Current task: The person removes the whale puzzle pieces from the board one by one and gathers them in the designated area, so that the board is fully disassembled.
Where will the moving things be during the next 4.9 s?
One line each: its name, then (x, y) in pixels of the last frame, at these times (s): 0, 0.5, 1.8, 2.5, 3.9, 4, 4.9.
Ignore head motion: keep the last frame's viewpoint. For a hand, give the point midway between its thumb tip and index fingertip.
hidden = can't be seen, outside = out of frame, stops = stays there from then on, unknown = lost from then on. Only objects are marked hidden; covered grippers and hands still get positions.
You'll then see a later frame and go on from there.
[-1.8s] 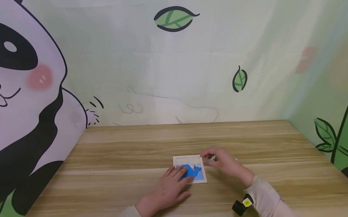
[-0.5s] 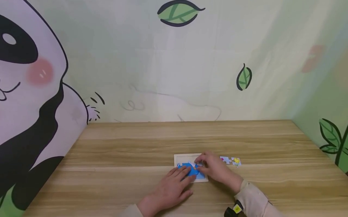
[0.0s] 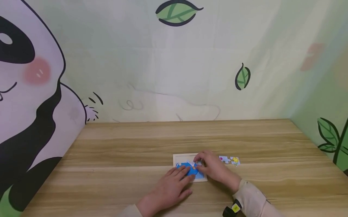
whale tail puzzle piece: (198, 165) (197, 166) (202, 164) (211, 160) (235, 168) (236, 169) (237, 171)
right hand: (191, 160) (192, 158) (197, 155) (205, 153) (227, 159) (228, 159) (229, 162)

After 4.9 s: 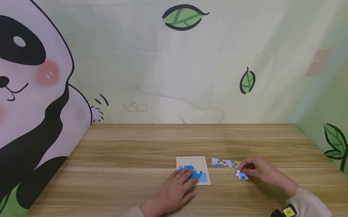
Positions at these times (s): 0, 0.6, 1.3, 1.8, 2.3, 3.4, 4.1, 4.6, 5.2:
right hand: (232, 166) (232, 166) (228, 161) (218, 157) (205, 159) (188, 161) (188, 160) (189, 159) (191, 157)

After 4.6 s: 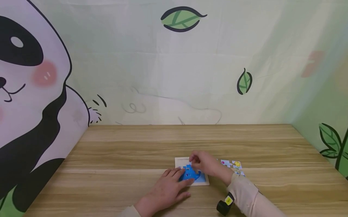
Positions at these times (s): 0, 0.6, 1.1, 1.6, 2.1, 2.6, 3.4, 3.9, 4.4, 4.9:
blue whale body puzzle piece: (190, 169) (192, 167) (199, 163) (208, 164) (214, 165) (219, 168) (226, 174) stops
right hand: (188, 159) (189, 157) (196, 154) (203, 154) (209, 155) (214, 157) (219, 162) stops

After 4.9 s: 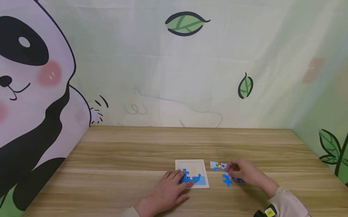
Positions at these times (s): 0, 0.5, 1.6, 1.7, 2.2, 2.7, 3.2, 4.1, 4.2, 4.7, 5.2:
whale head puzzle piece: (184, 171) (184, 171) (184, 171) (184, 171) (184, 171) (184, 171) (182, 173) (182, 172) (182, 171) (187, 167) (197, 164)
left hand: (189, 182) (189, 182) (194, 187) stops
right hand: (220, 168) (220, 168) (202, 162) (200, 162) (190, 163) (183, 165) (183, 166) (182, 164) (182, 163) (186, 159) (195, 156)

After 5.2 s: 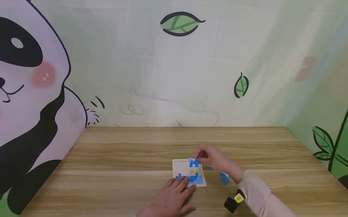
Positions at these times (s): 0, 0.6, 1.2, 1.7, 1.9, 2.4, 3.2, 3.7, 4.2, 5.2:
whale head puzzle piece: (194, 163) (205, 168) (211, 173) (213, 176) stops
right hand: (192, 156) (202, 160) (208, 164) (209, 167) (209, 168) (209, 167) (203, 163) (199, 166) (194, 169) (193, 172)

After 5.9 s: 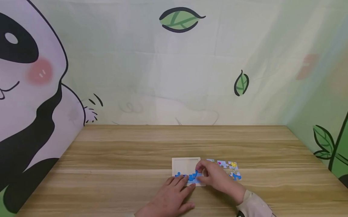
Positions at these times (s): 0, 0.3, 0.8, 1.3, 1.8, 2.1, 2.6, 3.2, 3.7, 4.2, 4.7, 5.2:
light blue corner puzzle piece: (198, 177) (198, 177) (206, 174) (214, 174) (225, 180) (229, 183) (237, 186) (241, 187) stops
left hand: (191, 187) (191, 187) (191, 187) (192, 187) (191, 187) (191, 187) (191, 187) (191, 187) (192, 187) (191, 186) (188, 182) (183, 183)
right hand: (193, 169) (195, 168) (201, 165) (209, 164) (218, 169) (221, 172) (228, 175) (231, 176) (230, 175) (227, 169) (219, 165) (207, 163)

